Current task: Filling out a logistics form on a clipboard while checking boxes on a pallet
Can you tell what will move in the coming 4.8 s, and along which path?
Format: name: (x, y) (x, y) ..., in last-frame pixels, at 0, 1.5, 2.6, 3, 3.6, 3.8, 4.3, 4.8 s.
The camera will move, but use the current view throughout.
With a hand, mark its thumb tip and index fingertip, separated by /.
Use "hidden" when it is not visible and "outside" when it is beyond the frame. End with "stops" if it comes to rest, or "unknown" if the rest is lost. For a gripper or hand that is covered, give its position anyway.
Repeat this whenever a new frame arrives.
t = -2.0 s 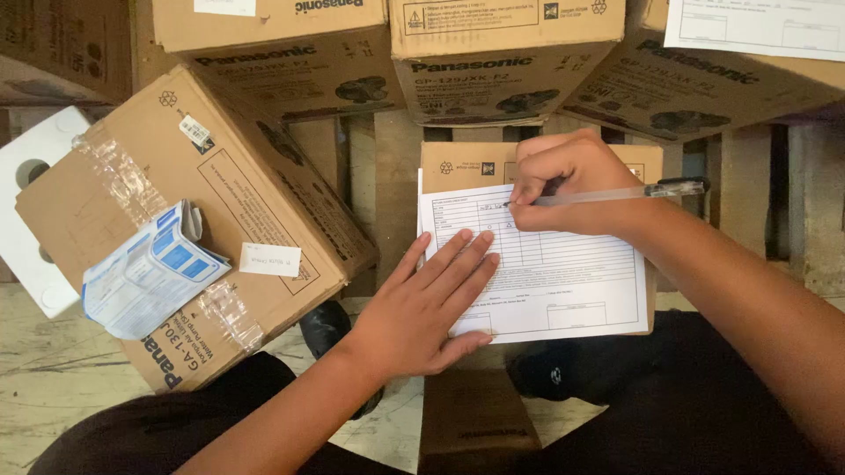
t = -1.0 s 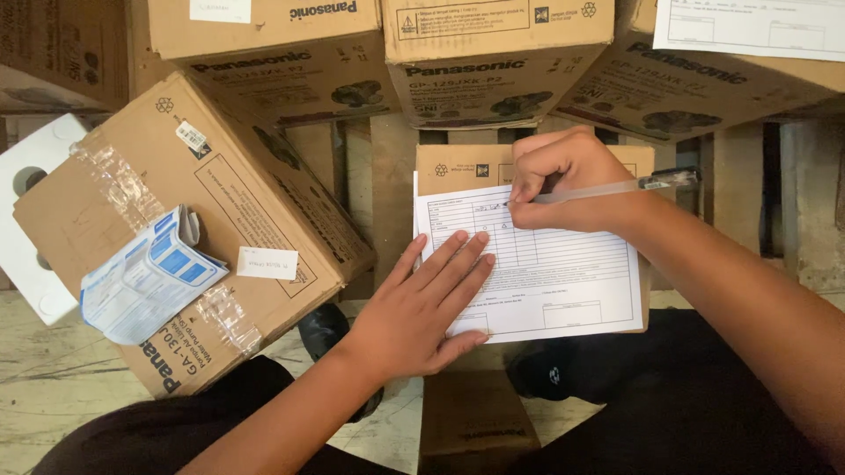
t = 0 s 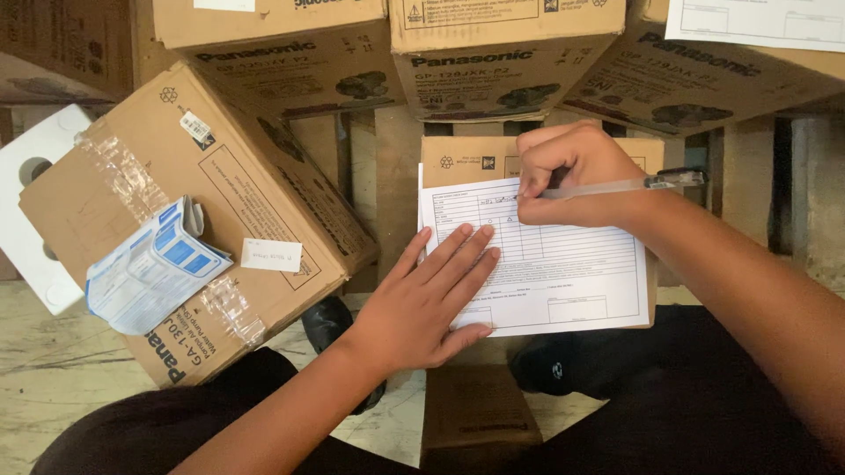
clear pen with black cap: (609, 187) (583, 205) (588, 199) (569, 194) (564, 177) (560, 174) (574, 167) (568, 172)
folded blue and white leaflet: (157, 267) (157, 267) (157, 267) (157, 267) (179, 245) (143, 207) (155, 188) (162, 187)
left hand: (491, 330)/(498, 253) (491, 326)/(498, 250) (485, 347)/(488, 257) (484, 343)/(482, 257) (165, 268)/(149, 200) (117, 211)/(155, 190) (123, 202)/(158, 175) (129, 207)/(151, 175)
right hand: (507, 210)/(536, 204) (485, 217)/(496, 210) (484, 215)/(507, 207) (491, 208)/(516, 207) (514, 188)/(534, 190) (519, 186)/(535, 185) (526, 180)/(540, 177) (518, 186)/(534, 183)

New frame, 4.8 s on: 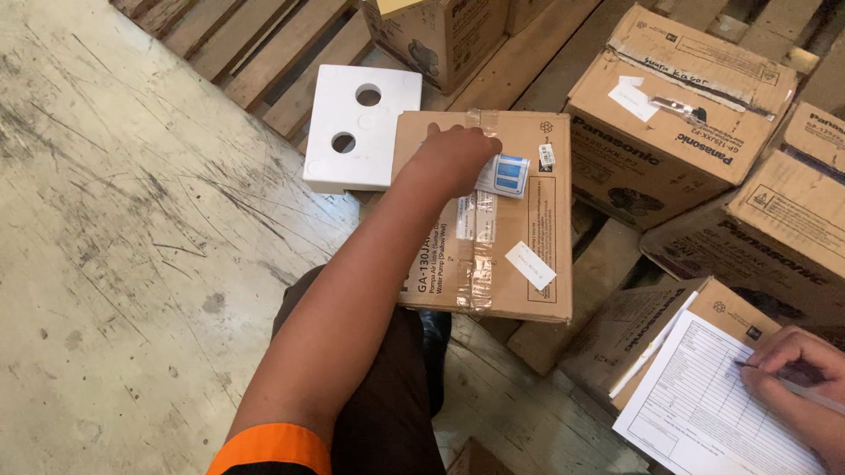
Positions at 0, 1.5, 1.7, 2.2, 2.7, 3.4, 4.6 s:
clear pen with black cap: (812, 395) (827, 401) (826, 400) (828, 402) outside outside (839, 420)
folded blue and white leaflet: (483, 173) (498, 193) stops
left hand: (459, 169)/(483, 162) (494, 195)/(498, 173) (495, 194)/(498, 173) (523, 193)/(514, 162) (636, 458)/(697, 425) (634, 451)/(701, 420) (626, 439)/(697, 420)

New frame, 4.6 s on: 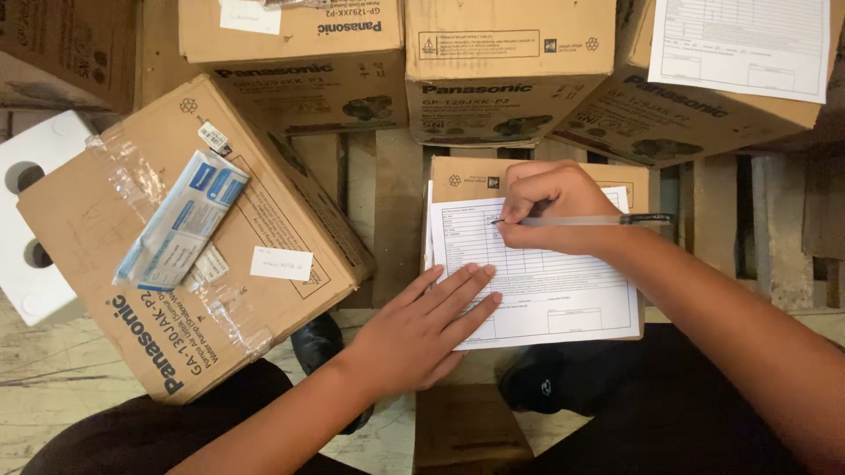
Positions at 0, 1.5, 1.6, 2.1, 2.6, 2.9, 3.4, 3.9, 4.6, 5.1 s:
clear pen with black cap: (581, 220) (585, 220) (590, 213) (592, 214) (593, 214) (593, 212) (597, 207) (600, 211) stops
right hand: (497, 228)/(524, 232) (494, 230)/(519, 229) (496, 226)/(520, 224) (503, 224)/(520, 225) (505, 225)/(525, 226) (507, 228)/(525, 229) (508, 221)/(530, 222) (513, 224)/(532, 225) (517, 223)/(540, 221) (517, 224)/(541, 225)

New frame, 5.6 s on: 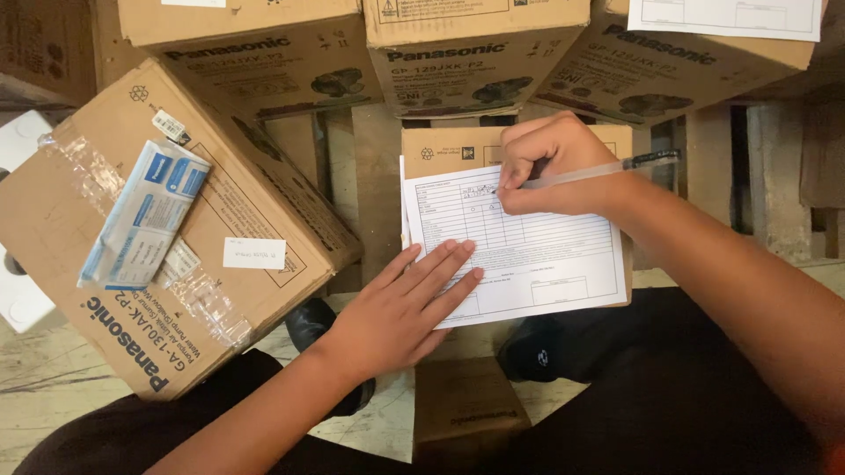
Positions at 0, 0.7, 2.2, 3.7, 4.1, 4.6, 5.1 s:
clear pen with black cap: (586, 173) (602, 175) (612, 161) (594, 175) (590, 177) (587, 165) (551, 198)
left hand: (448, 324)/(481, 273) (445, 329)/(480, 275) (428, 329)/(474, 273) (433, 330)/(476, 271) (436, 324)/(476, 271) (431, 326)/(475, 272) (436, 319)/(476, 272)
right hand: (492, 199)/(519, 195) (511, 194)/(543, 196) (517, 193)/(528, 186) (507, 188)/(539, 192) (511, 191)/(542, 194) (505, 184)/(518, 191) (464, 208)/(470, 199)

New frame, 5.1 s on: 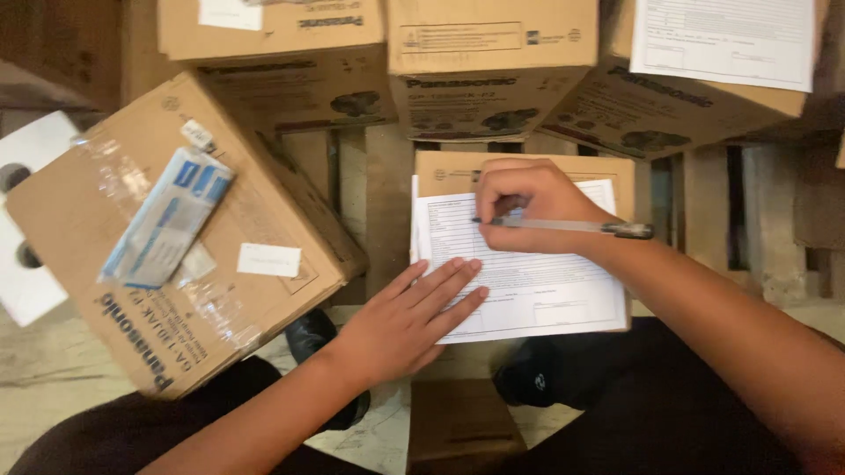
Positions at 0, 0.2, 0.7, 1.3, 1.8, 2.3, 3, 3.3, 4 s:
clear pen with black cap: (562, 224) (566, 219) (553, 212) (550, 211) (555, 213) (555, 214) (552, 212) (546, 213) (545, 211)
folded blue and white leaflet: (168, 219) (168, 219) (168, 219) (168, 219) (168, 219) (169, 207) (224, 235) (221, 237) (233, 238)
left hand: (443, 335)/(486, 291) (441, 332)/(485, 292) (442, 325)/(479, 291) (446, 325)/(478, 289) (316, 295)/(355, 204) (177, 229)/(157, 205) (212, 243)/(218, 207) (204, 249)/(192, 193) (220, 252)/(194, 193)

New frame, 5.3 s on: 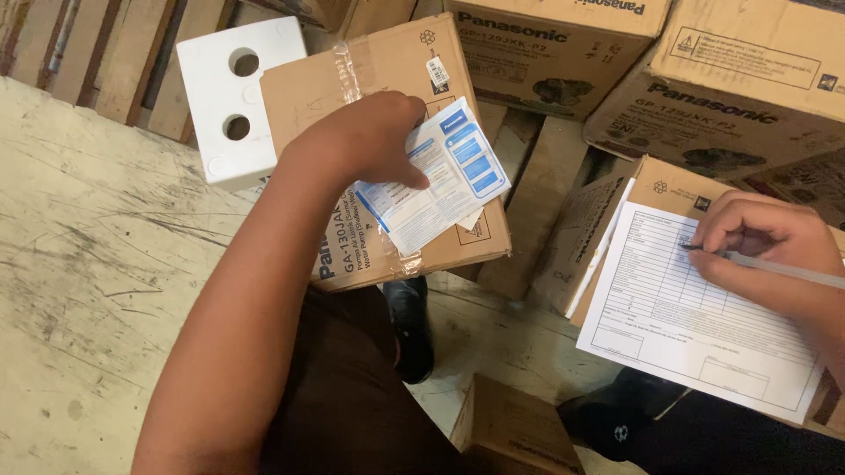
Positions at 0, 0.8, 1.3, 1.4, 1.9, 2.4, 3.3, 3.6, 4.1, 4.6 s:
clear pen with black cap: (782, 269) (784, 269) (787, 270) (793, 275) (827, 288) (818, 285) (809, 280) stops
left hand: (422, 187)/(413, 143) (421, 188)/(414, 142) (421, 189)/(413, 142) (420, 188)/(412, 140) (557, 295)/(614, 231) (593, 337)/(632, 280) stops
right hand: (685, 258)/(707, 265) (687, 257)/(710, 265) (689, 257)/(713, 265) (690, 258)/(715, 267) (697, 258)/(720, 264) (695, 252)/(731, 265) stops

